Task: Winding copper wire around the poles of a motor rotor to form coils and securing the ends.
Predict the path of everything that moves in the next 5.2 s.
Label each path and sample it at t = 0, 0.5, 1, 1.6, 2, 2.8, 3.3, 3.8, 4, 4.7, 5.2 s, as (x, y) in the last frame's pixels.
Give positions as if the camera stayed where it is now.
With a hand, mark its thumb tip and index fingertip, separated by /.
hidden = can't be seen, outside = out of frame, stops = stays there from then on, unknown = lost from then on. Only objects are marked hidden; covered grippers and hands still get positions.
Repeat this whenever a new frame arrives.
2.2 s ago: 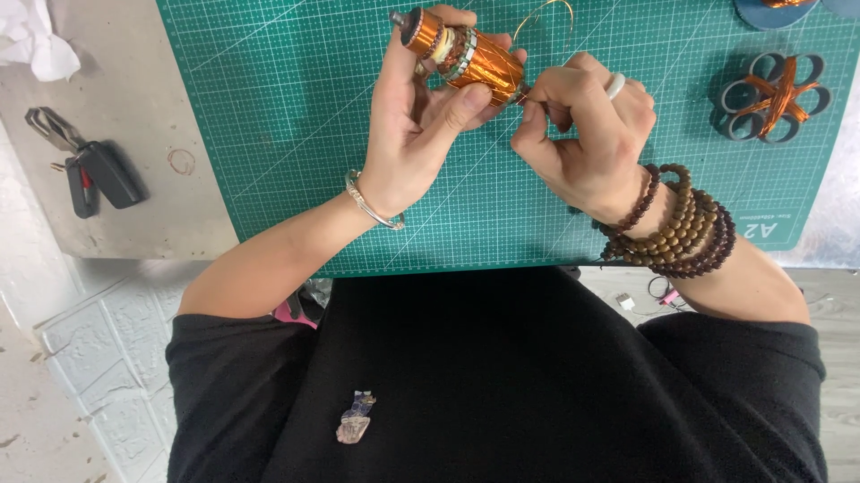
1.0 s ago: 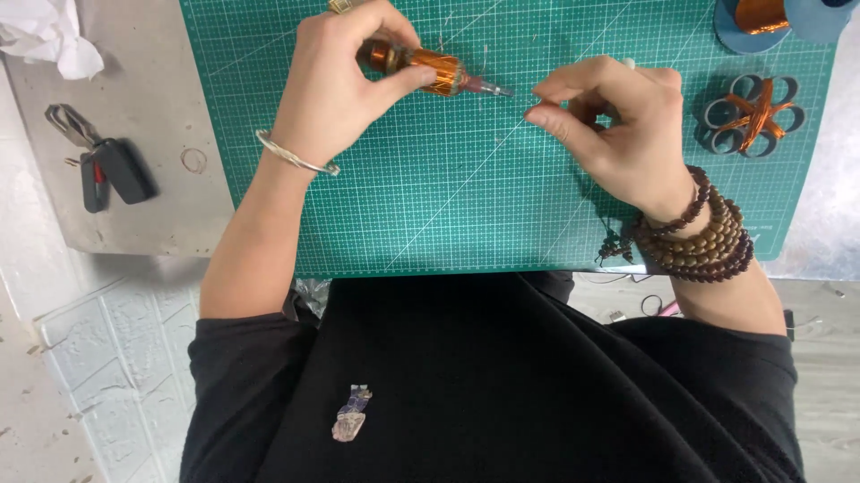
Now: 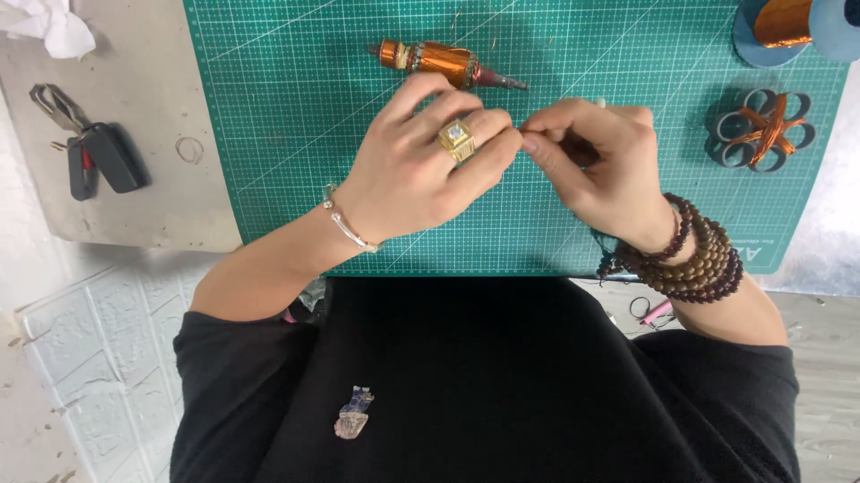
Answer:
copper-wound motor rotor: (445, 63) (445, 63) (445, 63) (445, 63) (445, 63) (434, 75) stops
thin copper wire strand: (521, 131) (513, 145) (509, 66) (528, 113) (494, 133) (512, 90) (489, 96) (478, 99) (477, 96) (477, 88) (474, 78)
left hand: (507, 127)/(507, 137) (485, 131)/(495, 144) (389, 12)/(394, 25) (460, 77)/(453, 101) (475, 98)/(470, 122) (436, 89)/(451, 47) (437, 91)/(461, 50) (440, 92)/(461, 53) (443, 90)/(464, 51) (455, 98)/(468, 52) (454, 97)/(463, 43)
right hand: (520, 136)/(528, 141) (516, 155)/(516, 151) (619, 73)/(619, 90) (572, 110)/(579, 120) (482, 140)/(496, 114) (522, 93)/(521, 93) (501, 104)/(500, 109) (487, 102)/(488, 101) (485, 99)/(488, 99) (484, 88)/(487, 95) (484, 76)/(490, 83)

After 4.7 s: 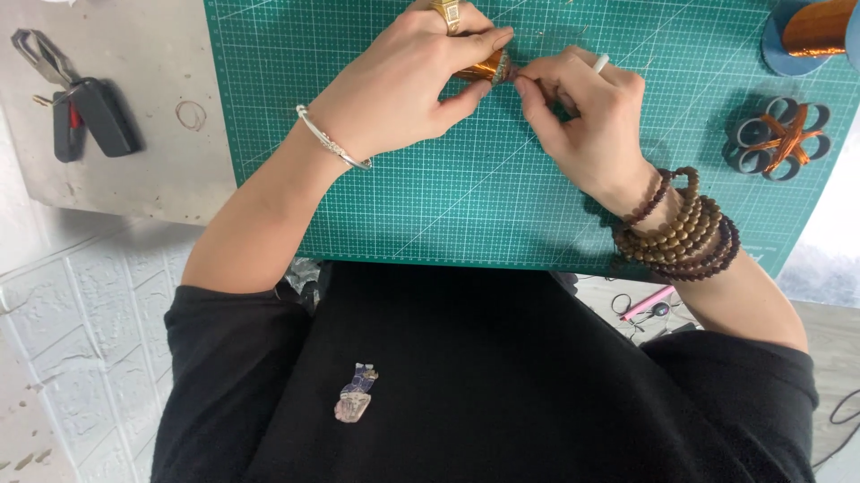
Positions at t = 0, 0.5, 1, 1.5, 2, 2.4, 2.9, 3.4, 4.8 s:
right hand: (522, 75)/(524, 83) (523, 62)/(529, 70) (518, 57)/(519, 67) (515, 57)/(518, 65) (510, 54)/(516, 65) (510, 55)/(515, 67) (519, 62)/(524, 64) stops

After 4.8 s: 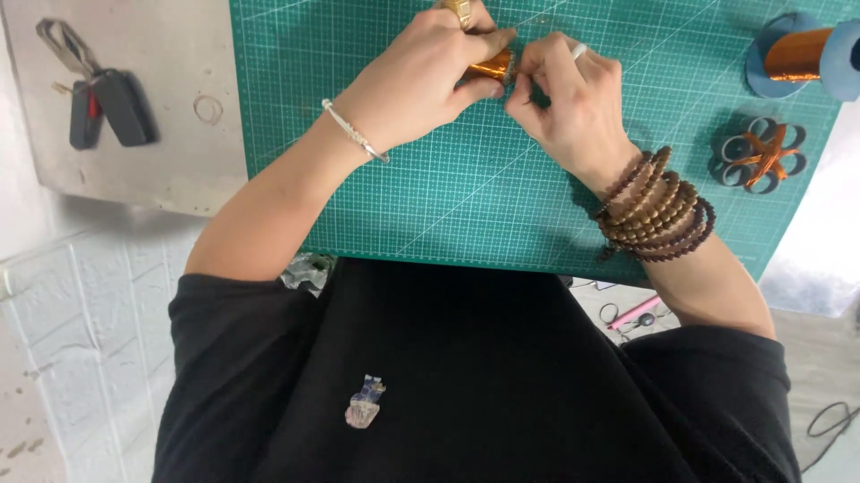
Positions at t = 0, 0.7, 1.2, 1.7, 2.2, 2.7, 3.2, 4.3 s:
left hand: (501, 81)/(507, 45) (500, 79)/(510, 33) (499, 83)/(510, 32) (496, 84)/(511, 31) (497, 89)/(510, 30) (495, 90)/(509, 33) (480, 95)/(503, 26) (481, 89)/(503, 35)

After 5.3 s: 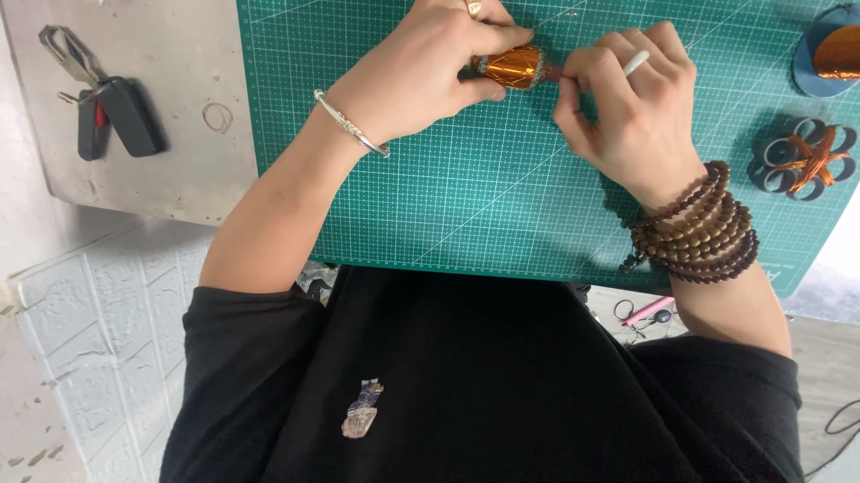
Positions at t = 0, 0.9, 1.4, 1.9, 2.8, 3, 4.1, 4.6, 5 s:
copper-wound motor rotor: (512, 67) (510, 66) (519, 62) (520, 66) (528, 29) (551, 33) (543, 46) (535, 81) outside
thin copper wire strand: (556, 70) (546, 71) (602, 49) (579, 9) (591, 69) (604, 60) hidden hidden (617, 20)
left hand: (503, 98)/(526, 36) (506, 98)/(531, 40) (516, 88)/(535, 38) (523, 98)/(541, 21) (555, 55)/outside (546, 6)/outside (542, 40)/outside (532, 100)/(591, 48) outside
right hand: (568, 64)/(577, 77) (556, 64)/(564, 72) (661, 35)/(656, 44) (581, 51)/(584, 62) (614, 73)/(613, 78) (595, 86)/(600, 92) unknown

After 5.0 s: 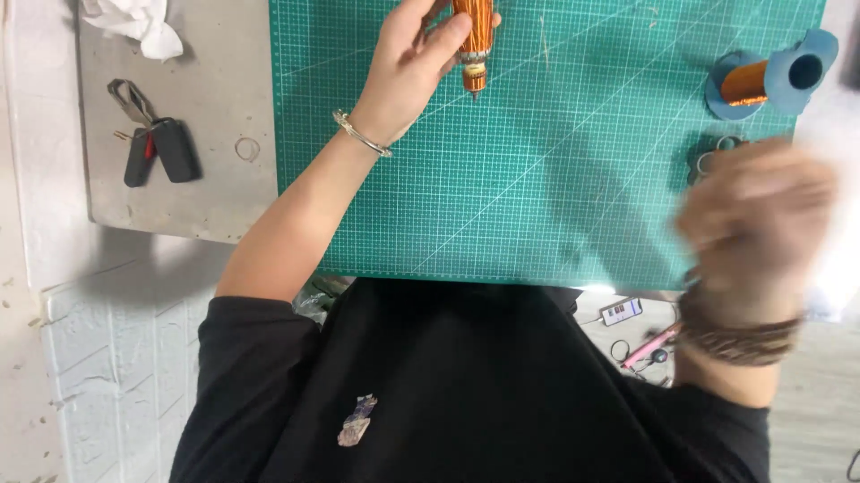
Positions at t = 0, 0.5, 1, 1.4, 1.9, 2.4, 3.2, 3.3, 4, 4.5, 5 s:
copper-wound motor rotor: (474, 24) (469, 24) (480, 43) (498, 56) (507, 57) (514, 65) (510, 61) (507, 59) (512, 67) (509, 64) (513, 70)
thin copper wire strand: (546, 51) (507, 183) (487, 180) (481, 172) (475, 175) (478, 177) (497, 186) (489, 193) (529, 114) stops
left hand: (468, 19)/outside (443, 10)/outside (482, 35)/(492, 11) (494, 49)/(510, 7) (497, 56)/(512, 12) (505, 63)/(515, 20) (497, 57)/(507, 12) (496, 54)/(507, 15) (494, 56)/(510, 27) (489, 51)/(512, 32) (500, 63)/(519, 33)
right hand: (766, 189)/(790, 191) (548, 298)/(536, 315) (574, 215)/(557, 228) (539, 115)/(531, 125) (531, 119)/(533, 136) (533, 119)/(533, 138) (586, 100)/(573, 125) (620, 90)/(602, 117) (540, 114)/(537, 128) (537, 116)/(537, 130) (533, 121)/(534, 132)

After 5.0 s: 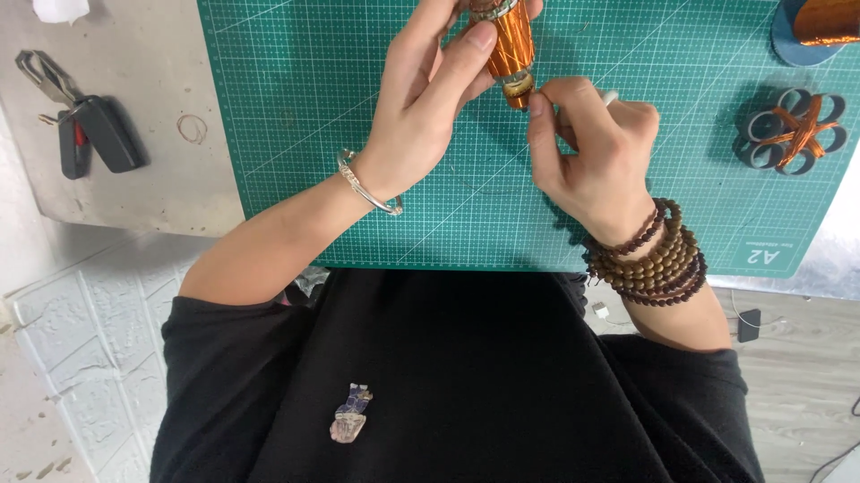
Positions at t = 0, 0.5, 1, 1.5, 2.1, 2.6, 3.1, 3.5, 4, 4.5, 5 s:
copper-wound motor rotor: (508, 42) (512, 41) (513, 45) (523, 53) (513, 49) (512, 53) (512, 52) (513, 55) (516, 62) stops
thin copper wire strand: (531, 90) (542, 88) (534, 100) (488, 187) (544, 101) (543, 107) (537, 101) (536, 105) (492, 184) stops
left hand: (489, 33)/outside (489, 34)/outside (484, 38)/outside (497, 53)/outside (484, 46)/outside (483, 49)/outside (486, 51)/outside (487, 52)/(509, 4) (492, 58)/(513, 0) (488, 61)/(512, 7) (489, 63)/(513, 11)
right hand: (540, 99)/(540, 111) (539, 89)/(552, 92) (542, 100)/(545, 105) (545, 98)/(548, 103) (549, 99)/(552, 106) (552, 104)/(557, 113) (549, 99)/(553, 113) stops

